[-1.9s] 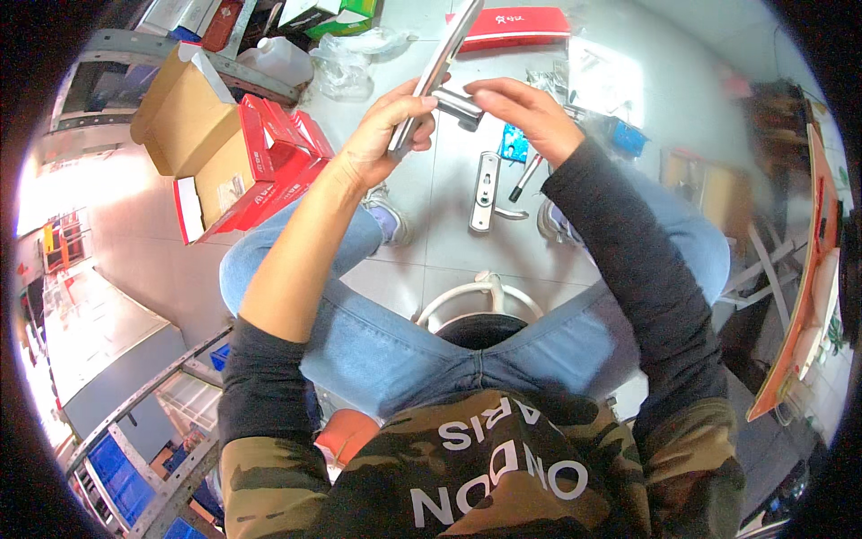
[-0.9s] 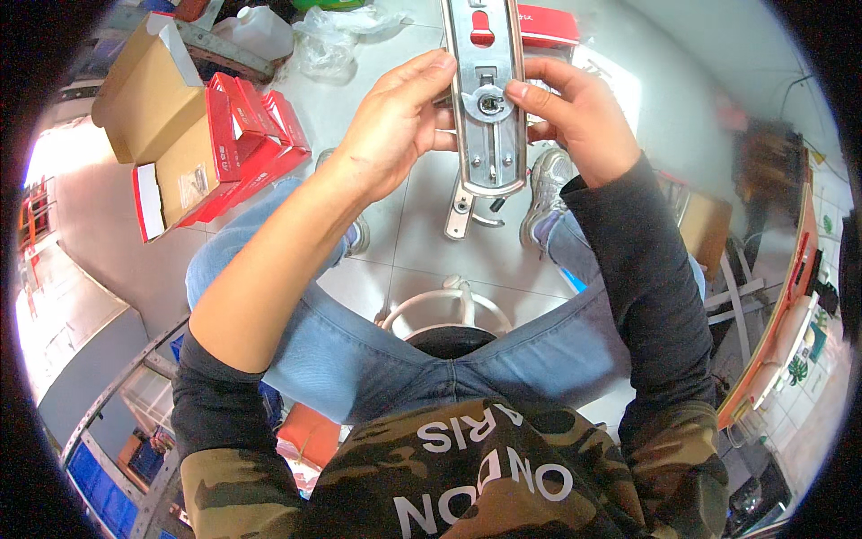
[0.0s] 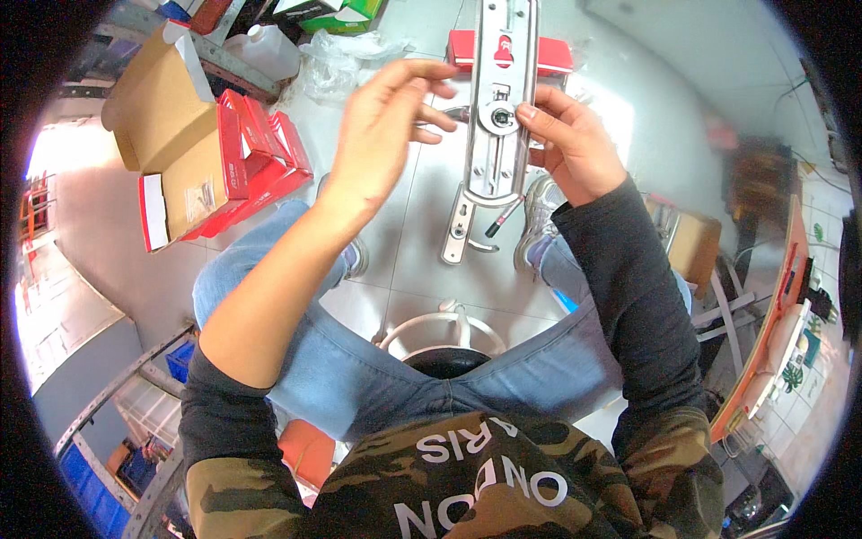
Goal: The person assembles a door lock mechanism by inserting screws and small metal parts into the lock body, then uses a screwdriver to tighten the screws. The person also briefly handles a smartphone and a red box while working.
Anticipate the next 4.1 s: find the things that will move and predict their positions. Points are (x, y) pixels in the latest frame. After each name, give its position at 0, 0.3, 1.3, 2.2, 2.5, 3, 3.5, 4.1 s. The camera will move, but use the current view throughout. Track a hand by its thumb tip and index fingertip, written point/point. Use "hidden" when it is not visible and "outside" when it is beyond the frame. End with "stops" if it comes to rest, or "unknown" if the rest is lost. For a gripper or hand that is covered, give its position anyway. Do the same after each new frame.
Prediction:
silver door lock backplate: (501, 97) (511, 84) (443, 103) (365, 90) (322, 89) (375, 85) (335, 121) (478, 113)
chrome lever handle: (454, 113) (406, 74) (463, 18) (438, 83) (392, 45) (444, 53) (390, 88) (539, 85)
smartphone in red case: hidden hidden hidden hidden hidden (798, 291) (787, 260) (808, 232)
left hand: (426, 84)/(448, 81) (437, 82)/(470, 124) (402, 60)/(436, 62) (337, 39)/(411, 60) (318, 47)/(340, 43) (362, 35)/(392, 43) (323, 72)/(345, 83) (473, 58)/(487, 68)
right hand: (519, 110)/(506, 98) (535, 97)/(516, 80) (465, 173)/(490, 113) (489, 178)/(501, 122) (697, 272)/(700, 259) (756, 317)/(767, 317) (777, 255)/(784, 267) (771, 231)/(808, 208)

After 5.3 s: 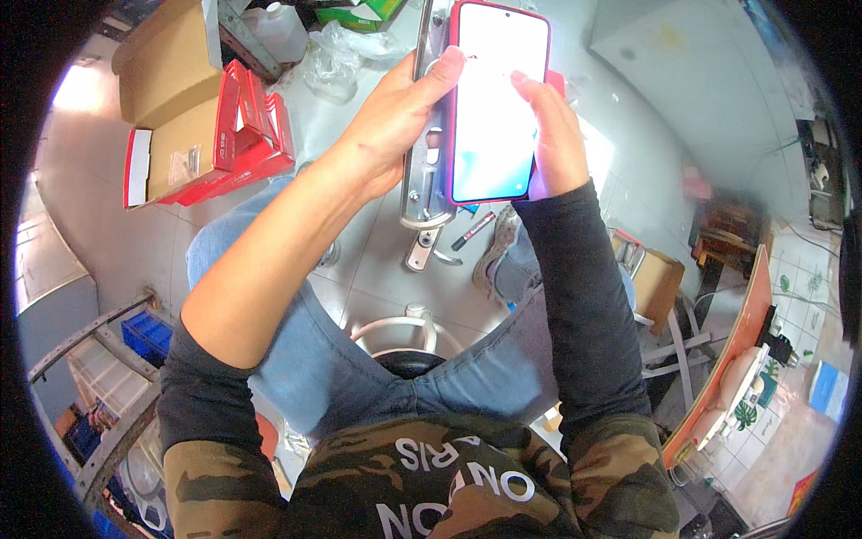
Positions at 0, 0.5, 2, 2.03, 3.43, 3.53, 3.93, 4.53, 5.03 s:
silver door lock backplate: (428, 121) (413, 123) (404, 98) (407, 99) (397, 142) (404, 145) (436, 131) (398, 82) (392, 77)
chrome lever handle: hidden hidden (479, 64) (478, 64) (446, 130) (450, 128) (491, 113) (460, 41) (454, 38)
smartphone in red case: (498, 102) (480, 110) (610, 66) (643, 81) hidden hidden hidden (744, 328) (744, 328)
green-handled screwdriver: (541, 204) (541, 204) (541, 204) (541, 204) (541, 204) (545, 201) (571, 182) (717, 74) (510, 178)
left hand: (466, 48)/(468, 64) (436, 48)/(460, 64) (409, 54)/(427, 55) (414, 53)/(432, 53) (370, 74)/(415, 110) (369, 76)/(421, 114) (402, 60)/(470, 94) (333, 10)/(439, 28) (331, 16)/(423, 36)
right hand: (520, 79)/(502, 73) (518, 76)/(489, 74) (532, 71)/(578, 62) (579, 69)/(613, 73) (534, 221)/(539, 215) (535, 216)/(541, 210) (555, 223)/(566, 209) (763, 114)/(740, 63) (536, 336)/(626, 195)

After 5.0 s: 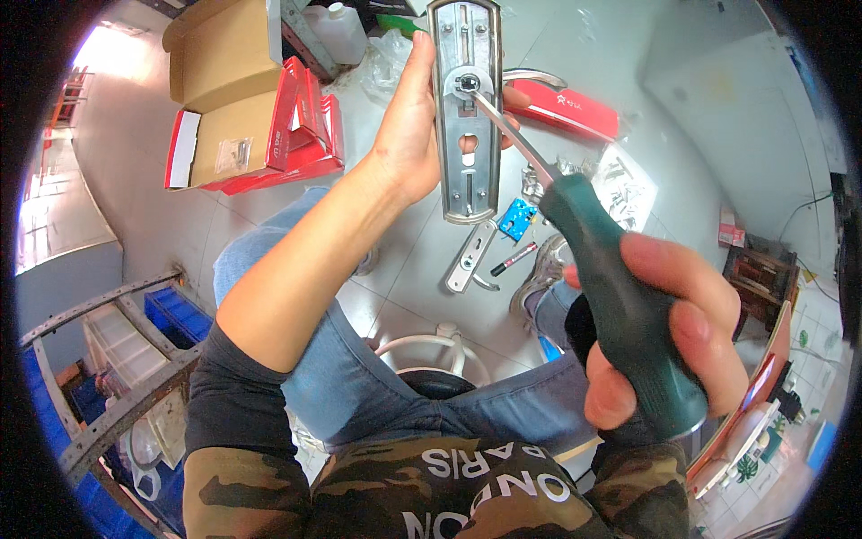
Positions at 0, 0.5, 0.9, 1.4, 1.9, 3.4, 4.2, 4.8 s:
silver door lock backplate: (467, 108) (486, 120) (440, 95) (461, 30) (469, 55) (455, 45) (424, 108) (472, 171)
chrome lever handle: (533, 77) (552, 92) (482, 56) (389, 26) (405, 48) (391, 37) (401, 70) (425, 140)
green-handled screwdriver: (599, 263) (593, 239) (554, 148) (529, 190) (532, 181) (536, 173) (569, 164) (610, 168)
left hand: (411, 34)/(501, 69) (436, 39)/(527, 83) (403, 26)/(466, 55) (468, 53)/(453, 48) (489, 77)/(461, 74) (475, 73)/(456, 46) (396, 18)/(406, 51) (480, 120)/(469, 116)
right hand: (593, 401)/(695, 303) (557, 301)/(646, 207) (572, 184)/(597, 136) (560, 197)/(521, 171) (539, 216)/(546, 152) (532, 213)/(550, 145) (618, 181)/(578, 153) (631, 207)/(639, 160)

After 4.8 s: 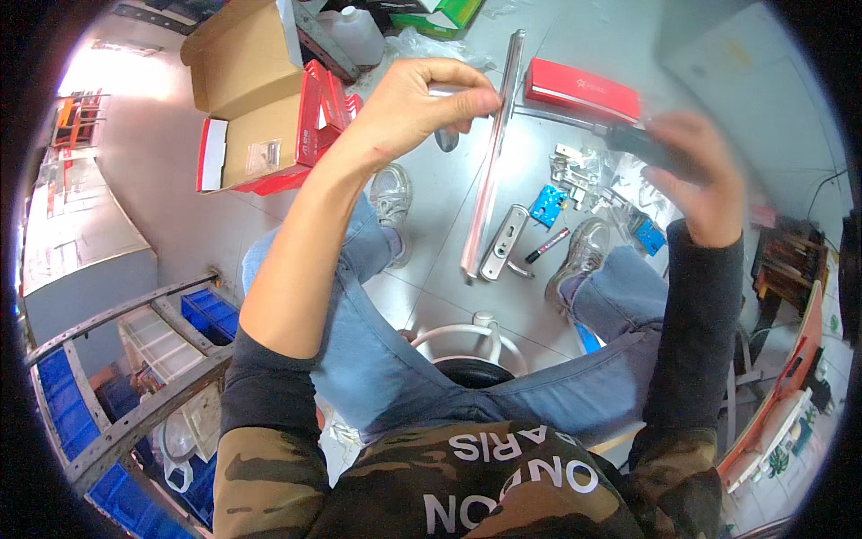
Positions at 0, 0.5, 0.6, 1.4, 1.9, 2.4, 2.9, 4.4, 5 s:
silver door lock backplate: (493, 151) (519, 151) (517, 151) (529, 199) (506, 174) (507, 150) (511, 155) (517, 150) (511, 141)
chrome lever handle: (446, 124) (479, 118) (478, 119) (480, 173) (477, 154) (474, 138) (479, 144) (484, 141) (478, 131)
green-handled screwdriver: (626, 139) (627, 140) (628, 140) (650, 140) (634, 149) (620, 158) (618, 168) (628, 147) (627, 137)
left hand: (494, 101)/(485, 100) (502, 138)/(499, 106) (499, 138)/(497, 107) (530, 158)/(527, 163) (514, 181)/(520, 128) (509, 187)/(510, 121) (506, 192)/(513, 126) (522, 189)/(525, 118) (518, 180)/(518, 109)
right hand: (652, 177)/(654, 128) (677, 119)/(656, 114) (671, 127)/(656, 118) (697, 158)/(699, 105) (680, 169)/(680, 115) (659, 181)/(652, 130) (655, 168)/(642, 142) (685, 130)/(675, 98) (688, 135)/(673, 98)

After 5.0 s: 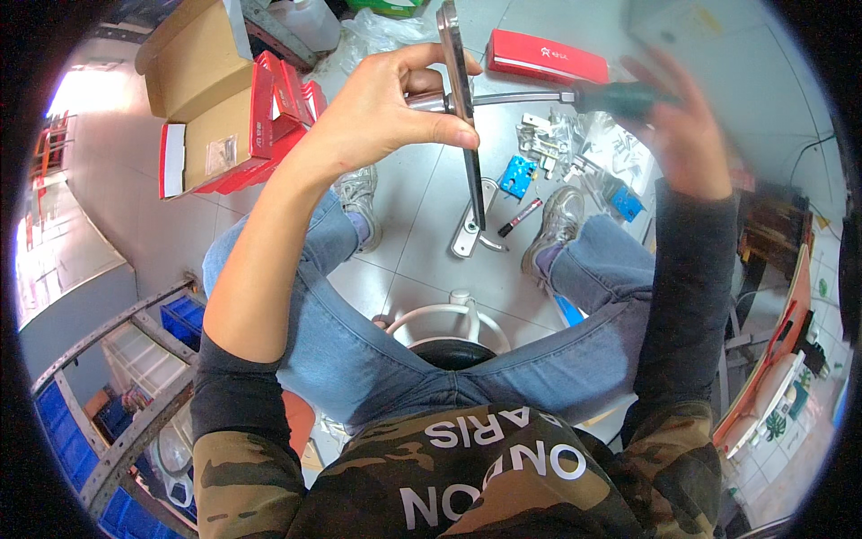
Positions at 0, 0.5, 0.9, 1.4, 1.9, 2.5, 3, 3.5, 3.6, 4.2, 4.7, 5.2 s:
silver door lock backplate: (462, 108) (473, 135) (483, 169) (490, 173) (487, 161) (435, 192) (463, 181) (585, 129) (588, 127) (561, 143) (528, 138) (533, 139)
chrome lever handle: (426, 101) (439, 126) (457, 157) (464, 159) (453, 136) hidden hidden (414, 80) (419, 80) (446, 182) (463, 177) (459, 168)
green-handled screwdriver: (593, 97) (578, 146) (510, 176) (521, 172) (540, 156) (526, 160) (519, 245) hidden hidden hidden (561, 198) hidden
left hand: (472, 148)/(469, 74) (468, 171)/(475, 106) (472, 200)/(485, 138) (481, 195)/(493, 137) (484, 187)/(512, 119) (390, 203)/(496, 145) (451, 231)/(518, 132) (466, 113)/(465, 76) (468, 112)/(469, 78) (449, 35)/(488, 112) (452, 37)/(472, 111) (447, 37)/(492, 104)
right hand: (660, 90)/(641, 55) (593, 174)/(583, 134) (521, 181)/(517, 192) (514, 179)/(530, 164) (550, 174)/(566, 159) (534, 204)/(547, 190) (478, 264)/(499, 203) (541, 156)/(557, 128) (547, 151)/(561, 123) (514, 197)/(544, 156) (503, 202)/(534, 141) (493, 188)/(534, 146)

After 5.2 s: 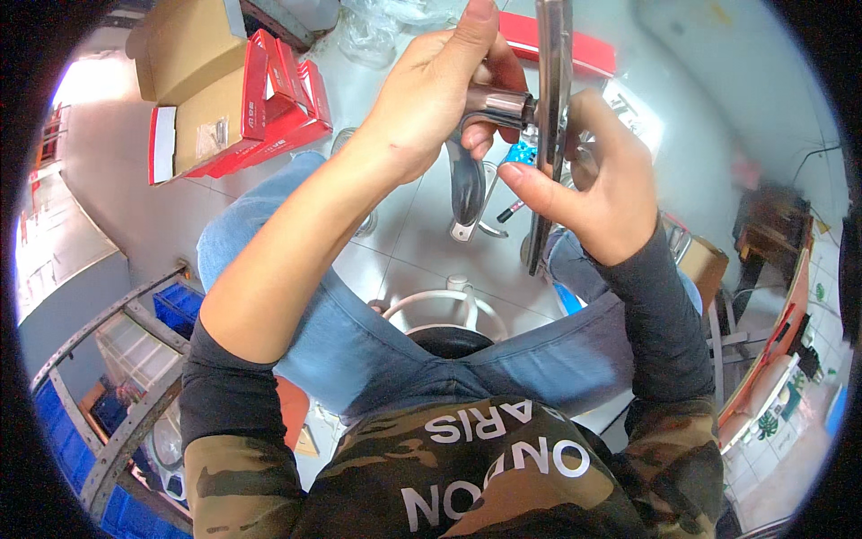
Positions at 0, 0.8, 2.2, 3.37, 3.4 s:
silver door lock backplate: (551, 124) (496, 112) (343, 40) (390, 63) (395, 65)
chrome lever handle: (469, 151) (453, 150) hidden (324, 98) (327, 99)
green-handled screwdriver: hidden hidden (604, 122) (573, 92) (570, 93)
left hand: (461, 9)/(506, 84) (458, 6)/(509, 20) (263, 47)/outside (398, 9)/(427, 0) (403, 15)/(427, 3)
right hand: (507, 175)/(550, 131) (567, 112)/(563, 99) (669, 214)/(707, 151) (639, 147)/(632, 100) (641, 138)/(629, 99)

